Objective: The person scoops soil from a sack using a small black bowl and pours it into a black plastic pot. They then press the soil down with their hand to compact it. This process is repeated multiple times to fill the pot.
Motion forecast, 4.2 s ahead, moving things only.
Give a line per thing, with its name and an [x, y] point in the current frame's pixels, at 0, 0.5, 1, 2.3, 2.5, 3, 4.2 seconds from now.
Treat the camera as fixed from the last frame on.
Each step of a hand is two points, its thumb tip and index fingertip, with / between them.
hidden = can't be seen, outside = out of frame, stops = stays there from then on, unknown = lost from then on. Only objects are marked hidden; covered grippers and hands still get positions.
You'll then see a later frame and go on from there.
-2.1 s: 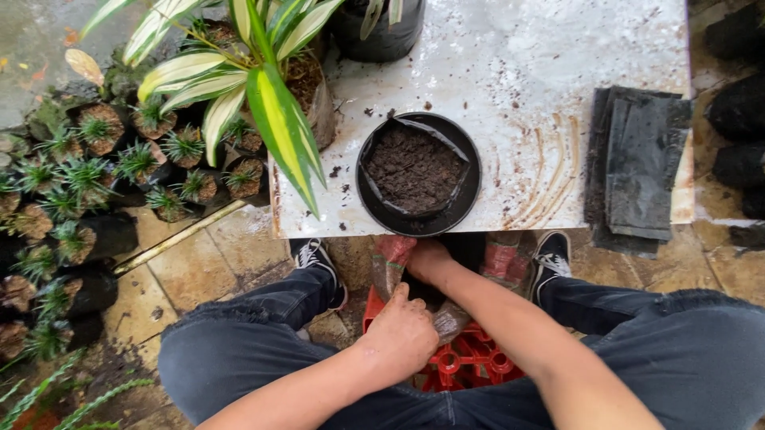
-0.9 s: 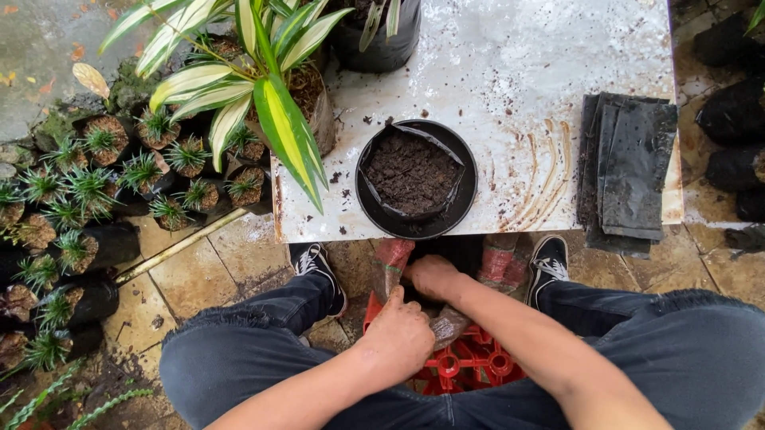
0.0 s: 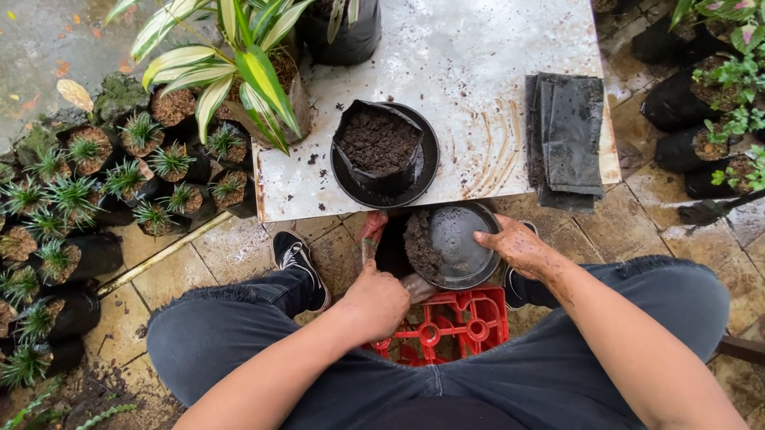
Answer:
small black bowl: [454, 245] [447, 239] [446, 227] [435, 226] [443, 223] [445, 227] [506, 265]
woven soil sack: [412, 263] [401, 259] [400, 256] [396, 249] [397, 248] [395, 237] [442, 231]
left hand: [396, 311]/[385, 314] [402, 305]/[388, 306] [435, 306]/[430, 299] [467, 312]/[478, 275] [465, 313]/[481, 276] [464, 316]/[458, 293] [367, 119]/[367, 129]
right hand: [471, 233]/[471, 222] [472, 232]/[475, 229] [465, 214]/[469, 216] [467, 212]/[470, 209] [468, 210]/[476, 204] [468, 219]/[489, 201] [528, 259]/[521, 250]

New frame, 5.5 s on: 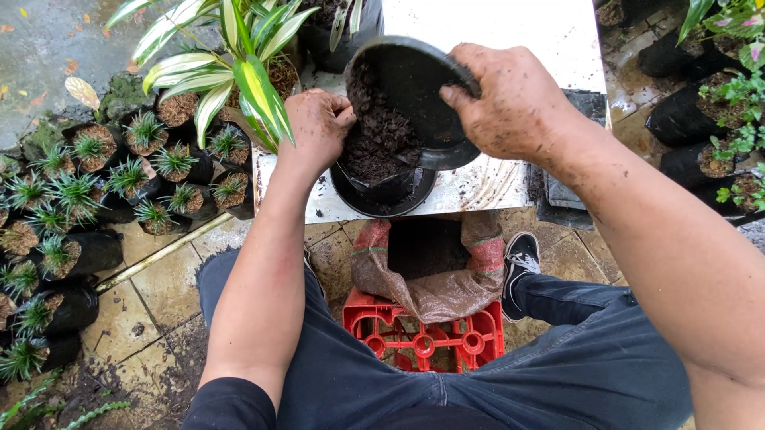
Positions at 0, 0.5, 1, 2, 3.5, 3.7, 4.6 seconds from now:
small black bowl: [414, 100] [400, 111] [404, 108] [403, 110] [397, 102] [394, 94] [386, 86]
left hand: [343, 112]/[333, 126] [338, 116]/[331, 127] [328, 142]/[331, 95] [341, 163]/[356, 117] [355, 176]/[376, 127] [353, 176]/[367, 130] [402, 173]/[377, 151]
right hand: [444, 90]/[451, 88] [443, 113]/[455, 105] [437, 107]/[451, 101] [438, 111]/[451, 100] [439, 117]/[444, 99] [433, 106]/[444, 95] [436, 112]/[437, 87]

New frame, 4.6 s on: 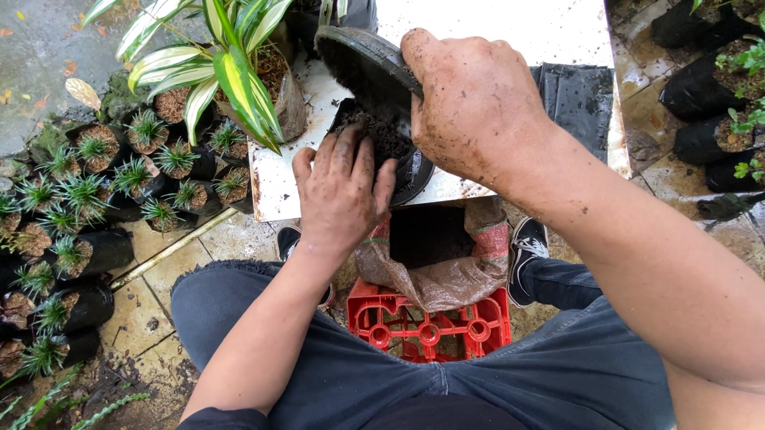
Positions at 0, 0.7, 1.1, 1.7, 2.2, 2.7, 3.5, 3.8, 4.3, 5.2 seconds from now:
small black bowl: [371, 70] [479, 232] [443, 245] stops
left hand: [394, 161]/[367, 140] [402, 172]/[380, 136] [410, 155]/[390, 129] [414, 152]/[385, 122] [413, 154]/[380, 127] [397, 180]/[389, 176] [427, 183]/[420, 157] [423, 178]/[397, 154] [406, 182]/[370, 160] [431, 191]/[402, 165]
right hand: [425, 96]/[425, 68] [522, 242]/[505, 234] [482, 257]/[466, 238] [472, 251]/[455, 234] [471, 250]/[455, 235] [470, 254]/[455, 241] stops

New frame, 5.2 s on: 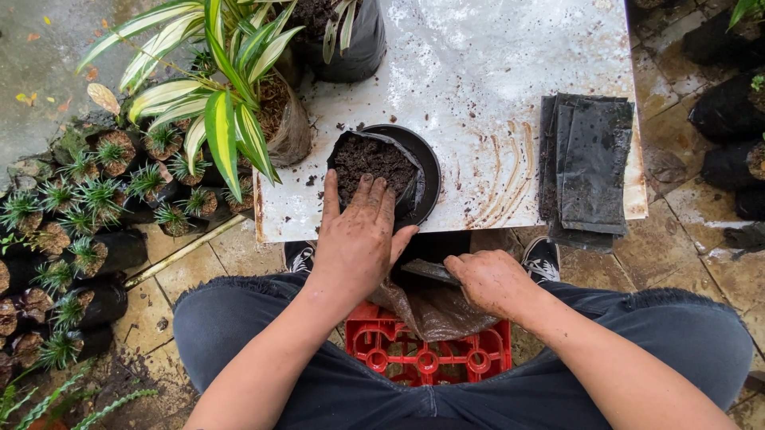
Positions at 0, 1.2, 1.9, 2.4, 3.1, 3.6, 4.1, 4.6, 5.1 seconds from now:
left hand: [420, 224]/[393, 195] [437, 208]/[395, 151] [439, 218]/[400, 159] [425, 199]/[375, 147] [415, 219]/[367, 176] [400, 215]/[383, 195] [408, 209]/[390, 201] [417, 211]/[377, 192] [421, 212]/[389, 194]

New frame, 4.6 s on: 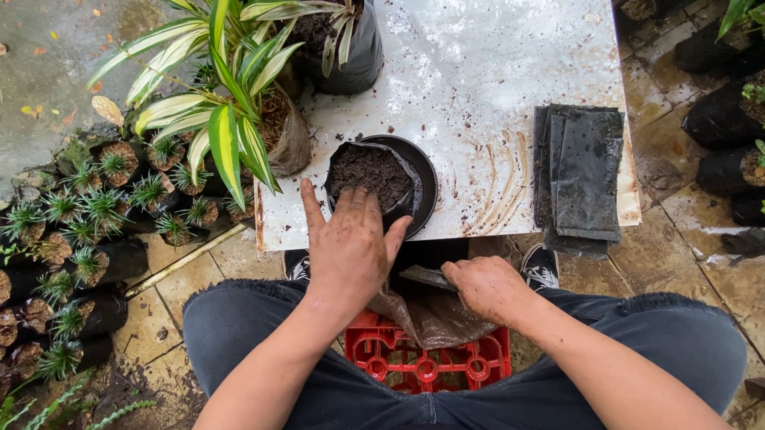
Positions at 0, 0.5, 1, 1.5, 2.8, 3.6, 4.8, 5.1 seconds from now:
small black bowl: [430, 278] [429, 278] [429, 280] [429, 278] [429, 269] [419, 263] hidden hidden
left hand: [413, 218]/[374, 200] [417, 219]/[386, 202] [434, 221]/[403, 180] [436, 206]/[393, 160] [416, 311]/[402, 303] [385, 303]/[379, 307] [383, 316]/[382, 311] [383, 315]/[381, 310]
right hand: [462, 287]/[448, 272] [461, 284]/[446, 273] [459, 286]/[447, 272] [460, 285]/[447, 273] [459, 279]/[450, 267] [444, 264]/[437, 259] [407, 258]/[406, 254] [414, 273]/[397, 266]

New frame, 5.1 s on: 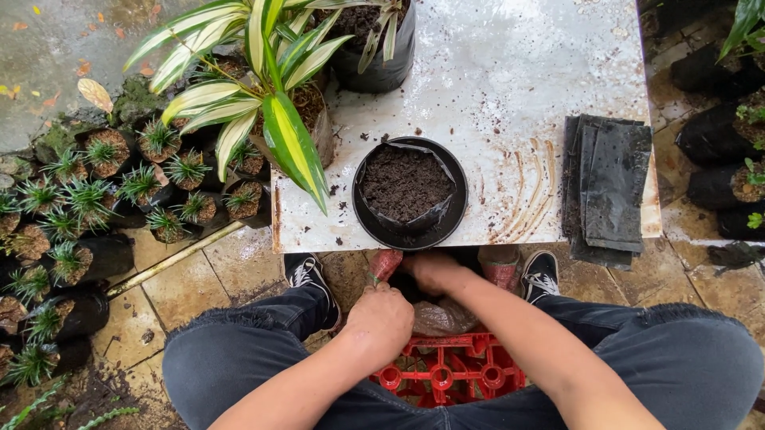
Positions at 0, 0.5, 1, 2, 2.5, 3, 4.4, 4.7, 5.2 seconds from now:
small black bowl: hidden hidden hidden hidden [426, 279] [479, 290] [487, 154] [469, 161] [453, 160]
woven soil sack: [440, 295] [438, 293] [443, 291] [435, 290] [445, 298] [436, 302] [458, 305] stops
left hand: [395, 320]/[392, 314] [396, 318]/[394, 316] [396, 314]/[395, 310] [397, 318]/[393, 310] [399, 305]/[391, 308] [397, 301]/[391, 302] [343, 113]/[400, 108] [381, 124]/[391, 101] [383, 130]/[383, 94]
right hand: [420, 277]/[402, 270] [411, 272]/[413, 273] [419, 289]/[416, 291] [421, 278]/[410, 271] [442, 284]/[443, 282] [498, 282]/[497, 269] [529, 150]/[535, 148] [513, 159]/[519, 162] [503, 166]/[503, 171]

